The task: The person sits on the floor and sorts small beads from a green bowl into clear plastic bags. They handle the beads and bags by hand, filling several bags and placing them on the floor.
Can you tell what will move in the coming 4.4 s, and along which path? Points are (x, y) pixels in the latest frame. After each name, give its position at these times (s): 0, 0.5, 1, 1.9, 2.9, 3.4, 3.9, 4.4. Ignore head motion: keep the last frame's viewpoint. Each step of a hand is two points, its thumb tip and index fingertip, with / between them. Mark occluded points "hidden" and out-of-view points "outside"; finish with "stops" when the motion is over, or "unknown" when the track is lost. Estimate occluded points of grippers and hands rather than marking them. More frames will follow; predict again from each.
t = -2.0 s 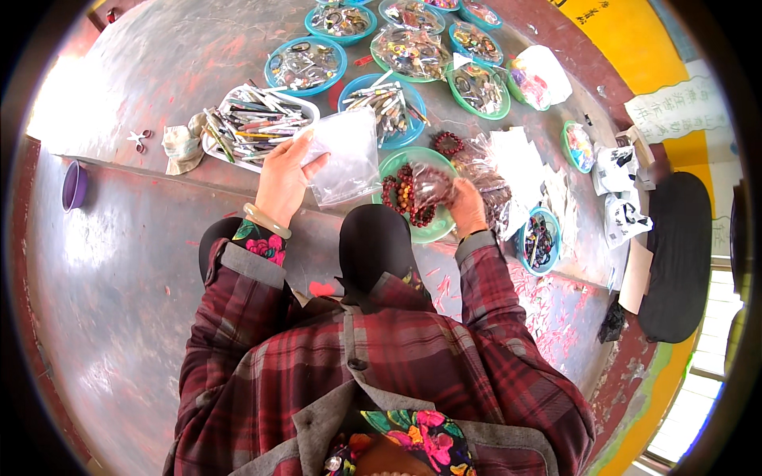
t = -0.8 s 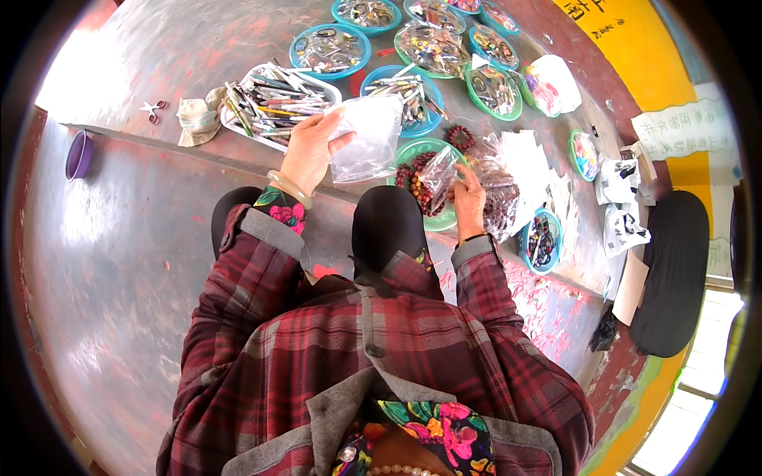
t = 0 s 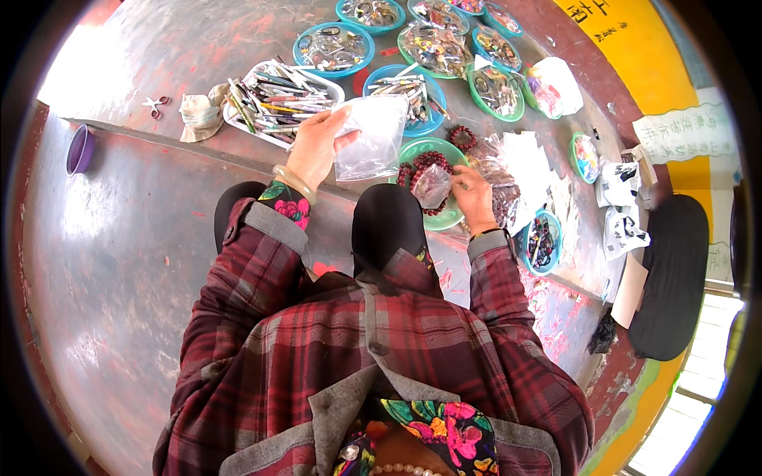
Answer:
stack of clear plastic bags: (369, 139) (364, 136) (367, 143) (377, 154) (362, 141) (367, 145) stops
small clear plastic bag: (432, 187) (431, 171) (372, 132) hidden hidden hidden hidden hidden
dark red bead bracelet: (461, 138) (461, 138) (461, 138) (461, 138) (457, 140) (466, 159) hidden hidden
left hand: (343, 109)/(352, 108) (345, 107)/(355, 110) (339, 99)/(362, 115) (361, 130)/(361, 138) (337, 123)/(339, 132) (344, 124)/(350, 126) (353, 123)/(354, 135) (349, 129)/(351, 139)
right hand: (456, 183)/(455, 180) (454, 160)/(455, 156) (392, 122)/(394, 124) (410, 147)/(415, 146) (464, 147)/(463, 145) (472, 160)/(477, 158) (465, 184)/(466, 182) (482, 155)/(479, 159)

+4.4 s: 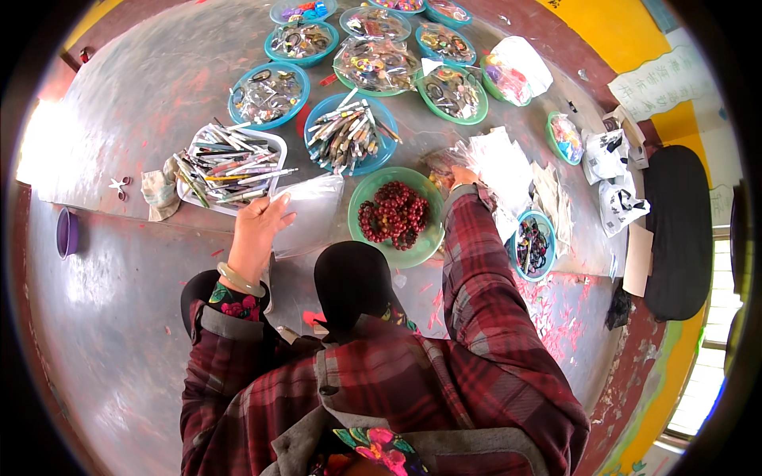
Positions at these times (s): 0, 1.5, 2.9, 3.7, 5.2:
small clear plastic bag: (445, 165) (406, 207) (406, 203) (412, 207) (301, 210)
left hand: (283, 198)/(289, 207) (287, 193)/(295, 200) (280, 190)/(288, 197) (285, 190)/(289, 207) (300, 202)/(304, 198)
right hand: (454, 165)/(452, 169) (428, 197)/(423, 194) (424, 217)/(426, 218) (438, 207)/(440, 207) (305, 184)/(311, 183)

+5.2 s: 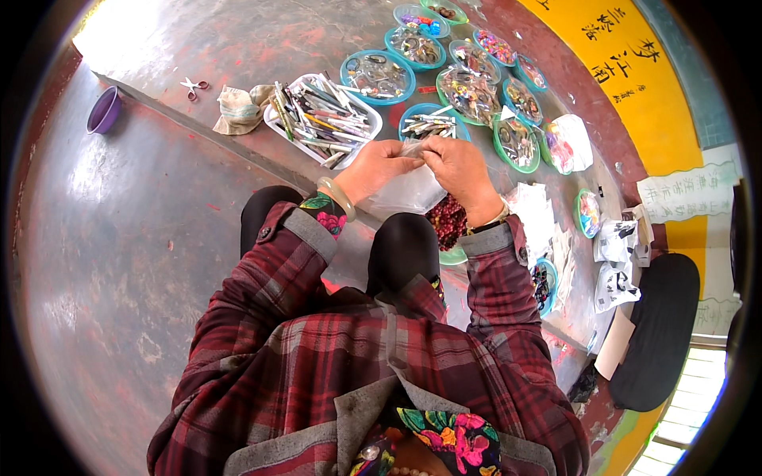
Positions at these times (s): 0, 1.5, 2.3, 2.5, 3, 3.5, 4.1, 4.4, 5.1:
small clear plastic bag: hidden (504, 224) (498, 216) (503, 219) (478, 227) (463, 217) (465, 215) (469, 215) (465, 222)
left hand: (415, 164)/(412, 164) (390, 143)/(394, 144) (396, 149)/(401, 150) (398, 149)/(403, 150) (396, 148)/(401, 150) (395, 147)/(401, 147) (398, 147)/(401, 151) (398, 147)/(401, 154) (401, 143)/(405, 147)
right hand: (428, 152)/(428, 154) (510, 224)/(507, 226) (514, 215)/(510, 217) (521, 225)/(518, 224) (486, 232)/(482, 223) (465, 231)/(467, 230) (477, 222)/(477, 225) (485, 216)/(487, 218) (485, 203)/(481, 196)

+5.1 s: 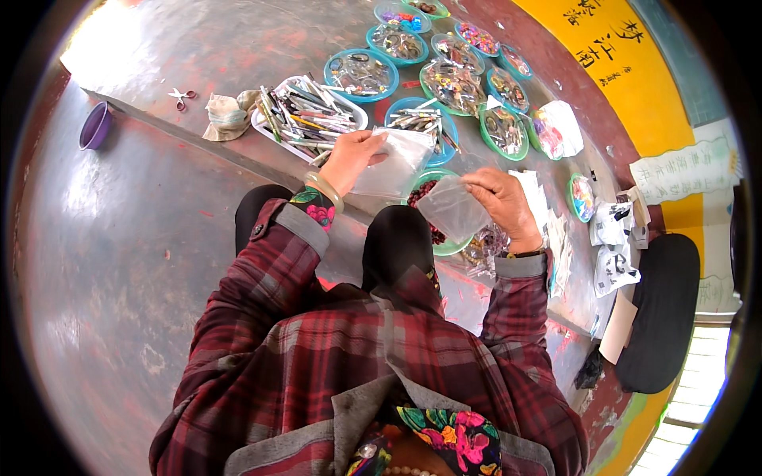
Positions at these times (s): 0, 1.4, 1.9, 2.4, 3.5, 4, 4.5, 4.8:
light brown bead bracelet: (484, 208) (484, 208) (479, 206) (479, 206) (439, 200) stops
clear plastic outer bag: hidden hidden (498, 189) (498, 189) (498, 189) (500, 186) (501, 198) (472, 200)
orange bead bracelet: (485, 189) (485, 189) (485, 189) (485, 189) (485, 189) (484, 190) (478, 207) (450, 206)
cream bead bracelet: hidden hidden hidden hidden hidden hidden (481, 197) (455, 196)
left hand: (384, 135)/(389, 140) (375, 139)/(378, 140) (374, 138)/(379, 140) (369, 135)/(373, 138) (382, 139)/(386, 144) (377, 143)/(381, 146) stops
right hand: (471, 188)/(467, 181) (435, 170)/(436, 170) (477, 214)/(478, 210) (479, 201)/(483, 200) (488, 210)/(488, 213) (498, 194)/(495, 198) (504, 208)/(500, 201) (483, 202)/(476, 198)

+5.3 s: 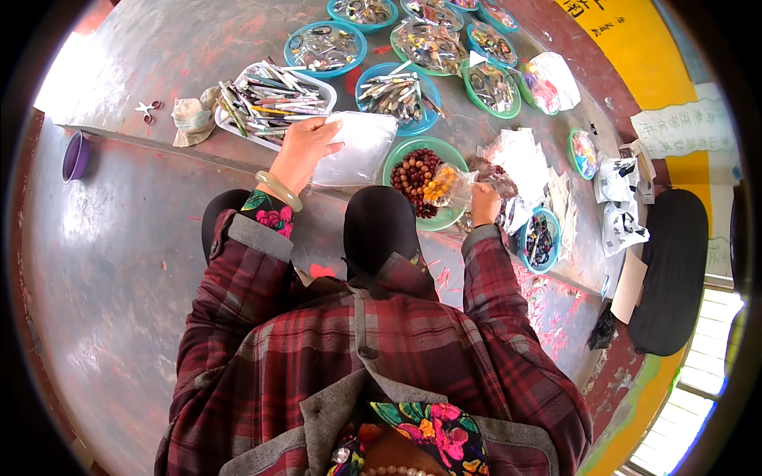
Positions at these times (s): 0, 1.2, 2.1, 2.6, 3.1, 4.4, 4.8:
clear plastic outer bag: (450, 187) (442, 186) (447, 188) (455, 188) (440, 178) (449, 176) (449, 168)
orange bead bracelet: (437, 188) (415, 192) stops
right hand: (476, 185)/(476, 184) (472, 181)/(472, 166) (483, 187)/(483, 183) (415, 173)/(425, 170) (449, 166)/(453, 167) (464, 166)/(466, 169) (471, 160)/(472, 161)

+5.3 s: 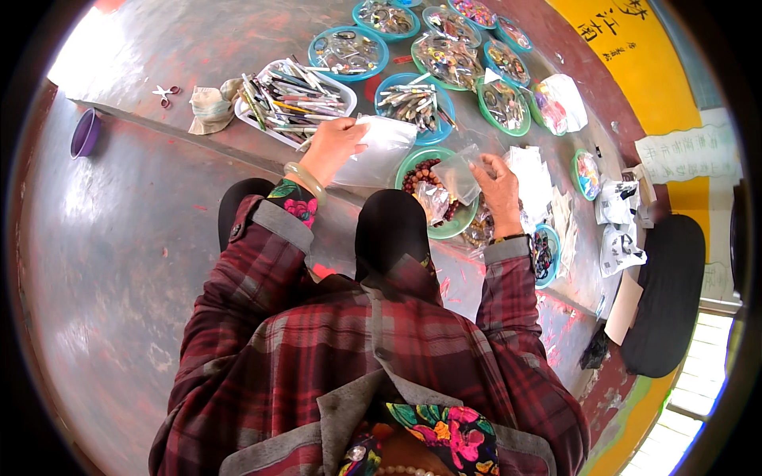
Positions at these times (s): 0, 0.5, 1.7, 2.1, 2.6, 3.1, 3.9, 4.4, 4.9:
stack of clear plastic bags: (377, 152) (378, 158) (384, 140) (386, 141) (365, 117) (369, 124) (371, 128) stops
clear plastic outer bag: (460, 175) (386, 139) (390, 129) hidden hidden hidden hidden hidden hidden
crinkled clear plastic bag: (432, 201) (432, 201) (432, 201) (432, 201) (427, 202) (458, 188) (450, 187) (457, 190) (458, 191)
left hand: (367, 125)/(366, 137) (374, 115)/(381, 123) (364, 109)/(373, 112) (366, 112)/(368, 118) (332, 100)/(337, 99) (334, 101)/(340, 100) (338, 104)/(345, 105) stops
right hand: (476, 167)/(480, 162) (401, 140)/(396, 136) (423, 124)/(418, 122) (428, 126)/(424, 121) (439, 205)/(432, 191) (474, 185)/(468, 185) (453, 202)/(451, 198) (428, 209)/(438, 203) (432, 210)/(438, 216)

